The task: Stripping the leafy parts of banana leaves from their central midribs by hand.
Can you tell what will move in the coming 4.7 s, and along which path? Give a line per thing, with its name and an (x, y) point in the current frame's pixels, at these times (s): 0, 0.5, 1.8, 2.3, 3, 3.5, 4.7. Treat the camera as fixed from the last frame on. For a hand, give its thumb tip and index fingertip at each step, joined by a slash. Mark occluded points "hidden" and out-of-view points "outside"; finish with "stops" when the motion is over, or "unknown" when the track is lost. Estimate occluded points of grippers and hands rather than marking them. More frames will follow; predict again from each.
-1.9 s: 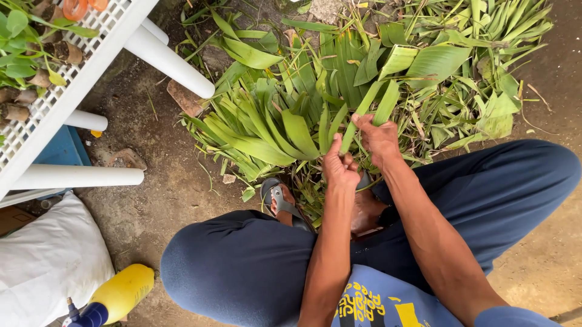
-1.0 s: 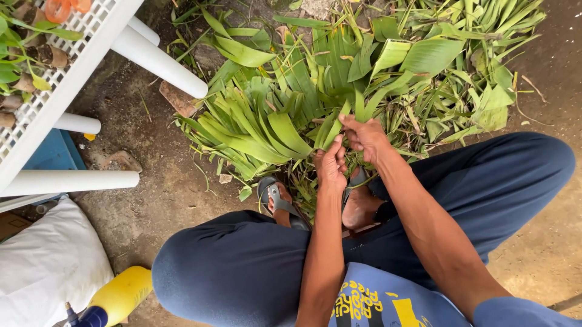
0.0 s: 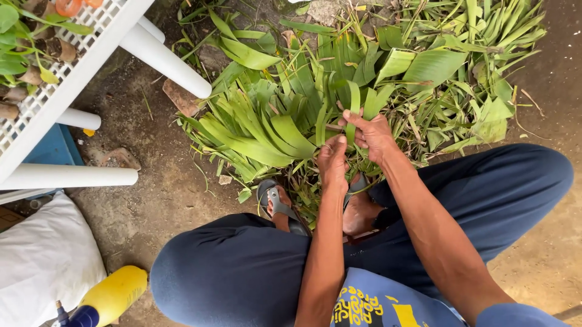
bunch of torn banana leaf strips: (366, 102) (377, 104) (419, 122) (375, 111) (366, 103) (370, 109) (365, 112)
left hand: (343, 138)/(342, 138) (327, 141)/(344, 142) (315, 141)/(317, 140) (325, 138)/(326, 140) (320, 147)/(321, 147) (326, 142)/(327, 144) (333, 144)/(328, 146)
right hand: (343, 114)/(351, 117) (367, 104)/(358, 115) (413, 114)/(390, 129) (354, 123)/(352, 137) (344, 132)/(344, 127) (344, 136)/(345, 131) (344, 142)/(345, 136)

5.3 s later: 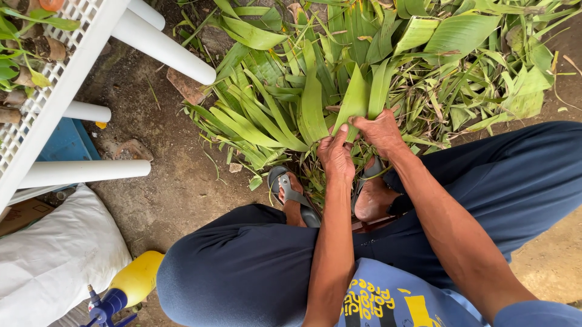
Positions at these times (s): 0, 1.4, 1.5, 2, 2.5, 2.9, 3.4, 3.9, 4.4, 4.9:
bunch of torn banana leaf strips: (380, 91) (476, 17) (484, 10) (389, 91) (388, 89) (394, 75) (396, 81) (400, 73) (376, 93) (375, 96)
left hand: (347, 125)/(341, 127) (335, 126)/(332, 135) (333, 126)/(332, 130) (335, 133)/(334, 137) (332, 128)/(335, 135) (340, 126)/(339, 126) (336, 128)/(334, 124) (339, 130)/(333, 125) (336, 131)/(332, 133) (337, 130)/(333, 134)

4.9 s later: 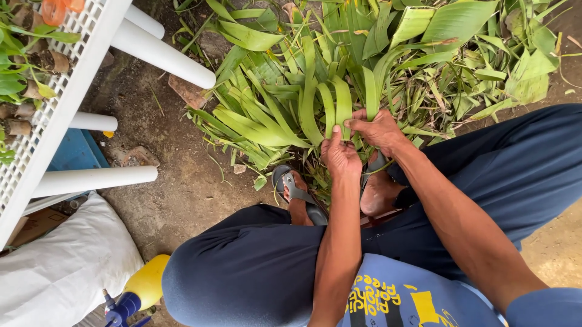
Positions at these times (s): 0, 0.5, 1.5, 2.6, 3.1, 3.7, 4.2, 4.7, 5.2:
bunch of torn banana leaf strips: (373, 91) (373, 91) (376, 91) (370, 94) (457, 26) (371, 97) (390, 91) (397, 93) (400, 90)
right hand: (348, 125)/(348, 121) (351, 124)/(352, 121) (353, 124)/(355, 122) (351, 127)/(354, 126) (381, 29)/(411, 30) (344, 115)/(349, 122) (355, 116)/(355, 113) (357, 110)/(364, 118) (375, 94)/(381, 98)

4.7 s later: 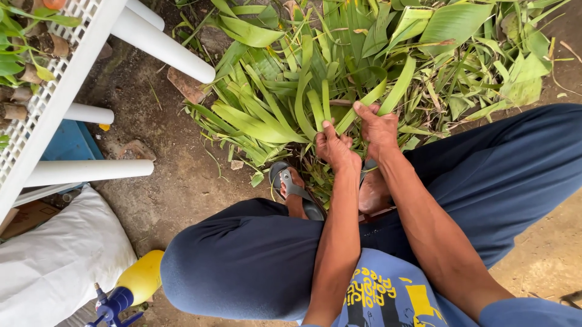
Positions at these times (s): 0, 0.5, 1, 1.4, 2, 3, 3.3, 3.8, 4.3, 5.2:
bunch of torn banana leaf strips: (396, 89) (399, 85) (381, 85) (365, 82) (375, 78) (359, 84) (357, 88) (370, 73) (367, 85) (353, 106)
left hand: (325, 121)/(333, 121) (329, 123)/(332, 136) (337, 124)/(333, 132) (341, 125)/(336, 129) (341, 125)/(337, 130) (340, 124)/(336, 122) (341, 122)/(340, 124) (340, 120)/(340, 119) (326, 125)/(329, 126) (318, 125)/(319, 116)
right hand: (356, 105)/(363, 113) (375, 89)/(381, 93) (362, 104)/(357, 98) (337, 101)/(340, 96) (349, 97)/(348, 100) (342, 116)/(343, 116) (338, 114)/(342, 112) (347, 83)/(353, 85) (352, 91)/(351, 91) (337, 115)/(340, 137)

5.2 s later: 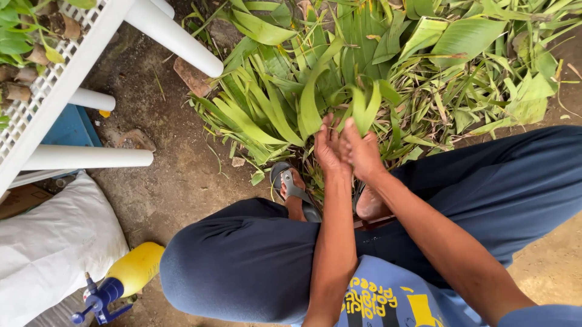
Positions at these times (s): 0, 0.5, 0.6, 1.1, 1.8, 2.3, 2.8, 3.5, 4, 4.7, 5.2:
split banana leaf on its midrib: (293, 116) (294, 111) (294, 113) (303, 114) (308, 119) (310, 118) (311, 118) (312, 122) (311, 122) (312, 116) (313, 125)
bunch of torn banana leaf strips: (364, 109) (361, 111) (364, 112) (385, 57) (379, 94) (375, 99) (375, 98) (395, 70) (426, 42) (376, 88) (367, 100)
left hand: (326, 125)/(327, 117) (321, 124)/(323, 123) (319, 125)/(318, 122) (323, 128)/(320, 119) (324, 140)/(320, 133) (328, 134)/(325, 128) (330, 136)/(329, 132) (331, 144)/(330, 141) (328, 141)/(326, 142) (336, 131)/(337, 136) (319, 95)/(319, 106)
right hand: (347, 117)/(348, 139) (339, 131)/(339, 127) (348, 129)/(347, 133) (352, 68)/(361, 69) (362, 110)/(354, 123) (349, 123)/(351, 119) (352, 117)/(352, 121) (366, 83)/(368, 89) (385, 62)/(391, 52) (353, 116)/(355, 115) (353, 134)/(353, 127)

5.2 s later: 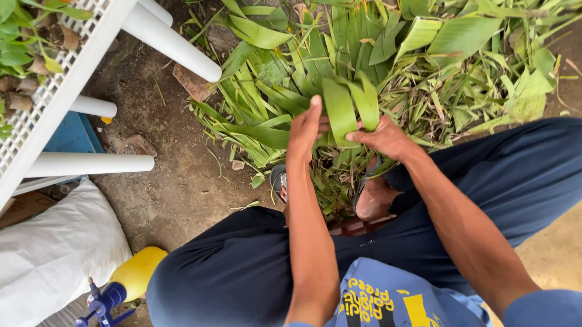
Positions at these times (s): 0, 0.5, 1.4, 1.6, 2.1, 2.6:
split banana leaf on its midrib: (314, 129) (335, 119) (343, 120) (335, 113) (334, 108) (329, 116)
bunch of torn banana leaf strips: (367, 104) (395, 63) (406, 57) (413, 64) (394, 77) (397, 88)
left hand: (319, 100)/(319, 110) (348, 98)/(345, 89) (345, 79)/(347, 87) (327, 73)/(331, 79) (327, 63)/(327, 67) (315, 56)/(316, 59)
right hand: (354, 137)/(353, 131) (362, 96)/(358, 81) (367, 92)/(368, 78) (379, 113)/(378, 95) (363, 110)/(366, 85) (366, 125)/(365, 119)

